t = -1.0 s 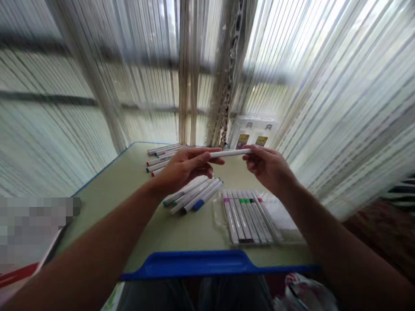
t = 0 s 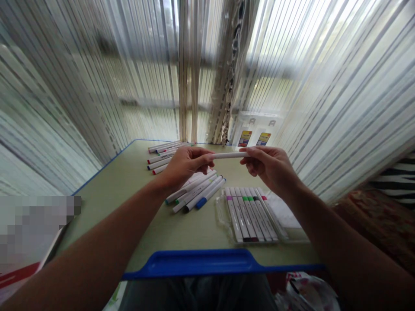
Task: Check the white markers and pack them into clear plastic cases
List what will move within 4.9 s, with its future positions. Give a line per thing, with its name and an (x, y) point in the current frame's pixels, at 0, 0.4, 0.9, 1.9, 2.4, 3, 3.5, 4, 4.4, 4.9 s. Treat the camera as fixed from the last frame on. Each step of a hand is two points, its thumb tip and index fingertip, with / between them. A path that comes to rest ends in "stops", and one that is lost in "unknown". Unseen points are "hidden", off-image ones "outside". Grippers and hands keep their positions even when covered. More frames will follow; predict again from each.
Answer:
white marker with light green end: (230, 155) (228, 159) (231, 168) (227, 160) (227, 158) (229, 152) (233, 151) (234, 152) (232, 152) (228, 154)
left hand: (216, 158)/(217, 159) (220, 162)/(219, 162) (232, 172)/(227, 171) (215, 157)/(218, 157) (212, 154)/(216, 155) (213, 153)/(217, 153) (218, 157)/(223, 151) (222, 158)/(227, 151) (218, 155)/(221, 151) (216, 156)/(217, 154)
right hand: (246, 149)/(241, 152) (239, 155)/(235, 158) (227, 172)/(229, 169) (233, 163)/(229, 160) (239, 159)/(231, 157) (248, 148)/(241, 149) (252, 147)/(247, 147) (252, 147)/(248, 148) (250, 149)/(246, 150) (242, 151)/(241, 155)

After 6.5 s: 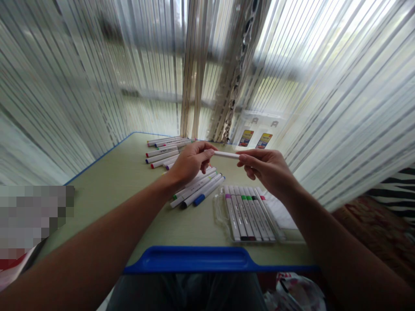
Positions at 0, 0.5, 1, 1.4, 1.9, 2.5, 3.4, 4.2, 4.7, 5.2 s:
white marker with light green end: (229, 155) (230, 152) (233, 150) (236, 146) (238, 147) (236, 147) (231, 156) (235, 164) (238, 165) (232, 162)
left hand: (216, 153)/(217, 155) (214, 151)/(215, 151) (213, 149)/(218, 149) (217, 147)/(225, 145) (223, 153)/(232, 147) (221, 150)/(226, 146) (225, 158)/(222, 158) (233, 167)/(228, 170) (231, 168)/(235, 170) (234, 166)/(229, 164)
right hand: (238, 157)/(235, 156) (247, 151)/(239, 150) (253, 144)/(243, 147) (257, 136)/(251, 148) (258, 135)/(257, 147) (255, 137)/(252, 148) (243, 151)/(241, 154) (229, 168)/(236, 167) (229, 168)/(240, 168) (230, 165)/(235, 167)

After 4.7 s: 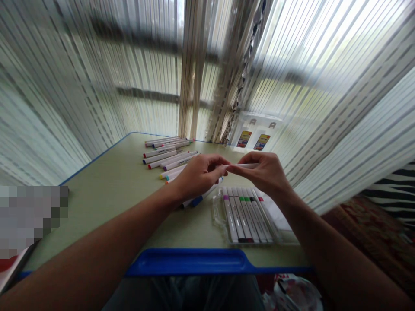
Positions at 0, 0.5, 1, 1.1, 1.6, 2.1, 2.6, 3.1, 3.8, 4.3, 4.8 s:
white marker with light green end: (236, 167) (230, 164) (229, 157) (228, 157) (228, 155) (229, 153) (231, 149) (231, 152) (228, 161) (231, 167) (229, 168)
left hand: (229, 170)/(233, 171) (232, 167)/(227, 166) (218, 155)/(218, 158) (216, 154)/(217, 156) (213, 150)/(212, 155) (211, 147)/(215, 152) (210, 149)/(220, 147) (212, 149)/(219, 150) (223, 161)/(221, 165) (233, 171)/(227, 171) (230, 171)/(229, 166)
right hand: (227, 169)/(238, 170) (228, 167)/(233, 169) (237, 158)/(233, 156) (238, 158)/(233, 154) (245, 156)/(234, 151) (248, 146)/(238, 148) (252, 144)/(243, 147) (248, 148)/(242, 151) (238, 157)/(233, 160) (228, 170)/(228, 169) (227, 169)/(228, 171)

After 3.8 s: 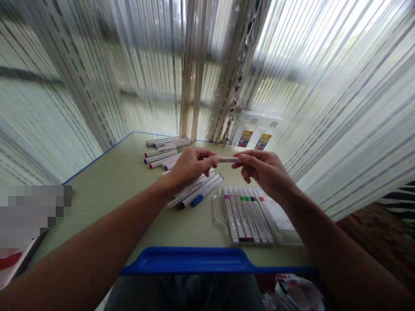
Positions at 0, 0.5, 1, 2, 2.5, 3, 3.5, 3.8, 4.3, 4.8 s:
white marker with light green end: (229, 160) (232, 165) (230, 166) (231, 153) (236, 150) stops
left hand: (223, 159)/(222, 164) (234, 169)/(228, 170) (230, 169)/(230, 165) (213, 148)/(220, 151) (217, 151)/(223, 148) (220, 155)/(226, 149) (217, 150)/(224, 145) (218, 150)/(223, 145) (217, 148)/(220, 146) (217, 151)/(220, 149)
right hand: (238, 156)/(234, 158) (228, 168)/(229, 168) (228, 168)/(229, 169) (248, 150)/(240, 151) (253, 147)/(249, 151) (252, 148)/(247, 151) (251, 147)/(246, 150) stops

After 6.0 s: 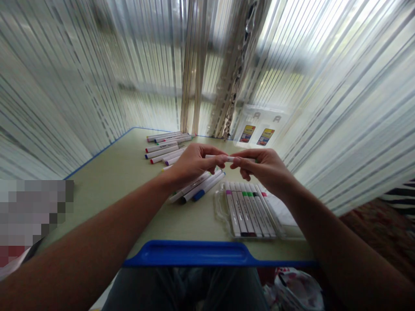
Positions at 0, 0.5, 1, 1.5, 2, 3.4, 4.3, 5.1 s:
white marker with light green end: (230, 159) (233, 162) (230, 154) (224, 157) (233, 164) (227, 154) (232, 165) (227, 174)
left hand: (232, 160)/(229, 163) (234, 159)/(231, 167) (224, 143)/(222, 158) (223, 140)/(219, 142) (239, 176)/(241, 164) (227, 148)/(225, 144) (229, 175)/(226, 171) (233, 176)/(228, 177)
right hand: (232, 161)/(229, 161) (230, 164)/(230, 164) (239, 150)/(231, 153) (226, 171)/(224, 170) (227, 175)/(222, 173) (228, 169)/(225, 167) (232, 171)/(229, 161) (227, 185)/(221, 172)

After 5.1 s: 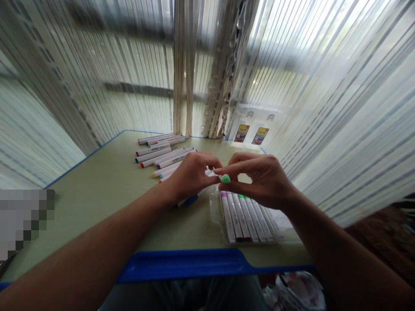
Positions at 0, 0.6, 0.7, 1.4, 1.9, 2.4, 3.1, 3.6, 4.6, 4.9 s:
white marker with light green end: (220, 176) (219, 176) (219, 175) (225, 156) (230, 163) (294, 168) (275, 210) (278, 208) (276, 207) (275, 207)
left hand: (227, 178)/(222, 179) (222, 178)/(221, 176) (222, 177)/(220, 176) (213, 165)/(208, 160) (226, 160)/(219, 147) (296, 138)/(289, 127) (295, 234)/(295, 224) (297, 245)/(297, 238) (299, 244)/(294, 242) (300, 244)/(295, 244)
right hand: (219, 189)/(212, 175) (219, 188)/(212, 177) (219, 186)/(212, 177) (232, 155)/(230, 155) (224, 163)/(222, 160) (287, 156)/(282, 130) (270, 185)/(270, 173) (265, 192)/(262, 182) (268, 200)/(260, 189) (268, 201)/(259, 190)

